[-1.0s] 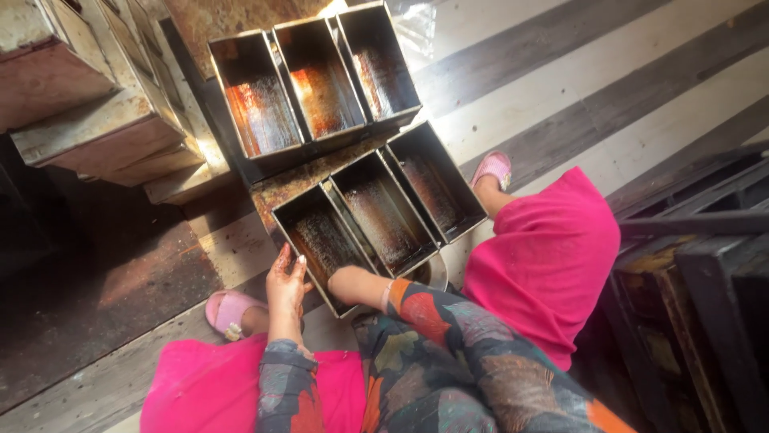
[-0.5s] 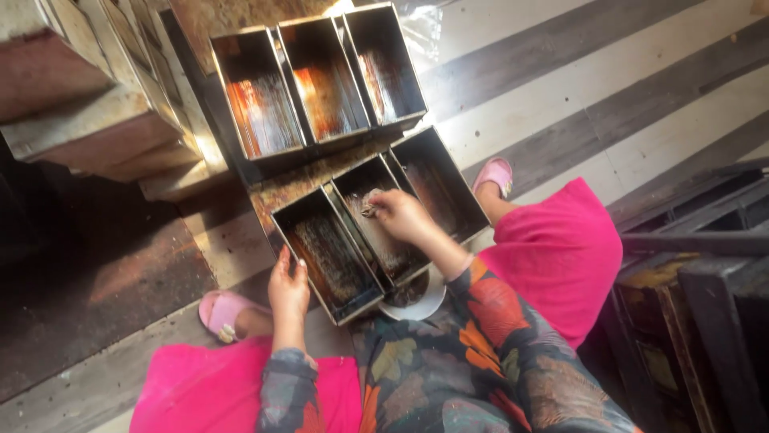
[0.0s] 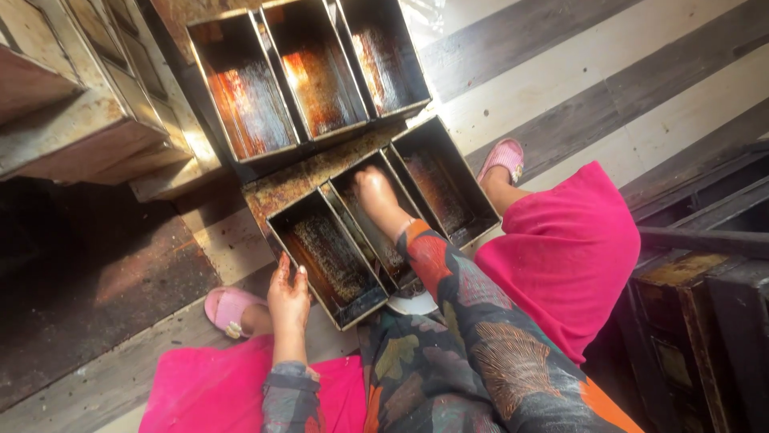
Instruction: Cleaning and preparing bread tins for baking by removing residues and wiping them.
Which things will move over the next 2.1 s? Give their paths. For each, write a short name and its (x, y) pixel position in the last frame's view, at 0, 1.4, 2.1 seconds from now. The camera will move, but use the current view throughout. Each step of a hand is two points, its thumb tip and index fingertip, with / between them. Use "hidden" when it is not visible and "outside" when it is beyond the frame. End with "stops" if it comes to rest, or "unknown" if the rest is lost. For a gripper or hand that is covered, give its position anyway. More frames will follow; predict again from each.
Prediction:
left hand: (304, 268)/(288, 253) (291, 266)/(274, 250) (319, 265)/(314, 237)
right hand: (360, 187)/(357, 184) (359, 206)/(357, 199) (420, 260)/(416, 252)

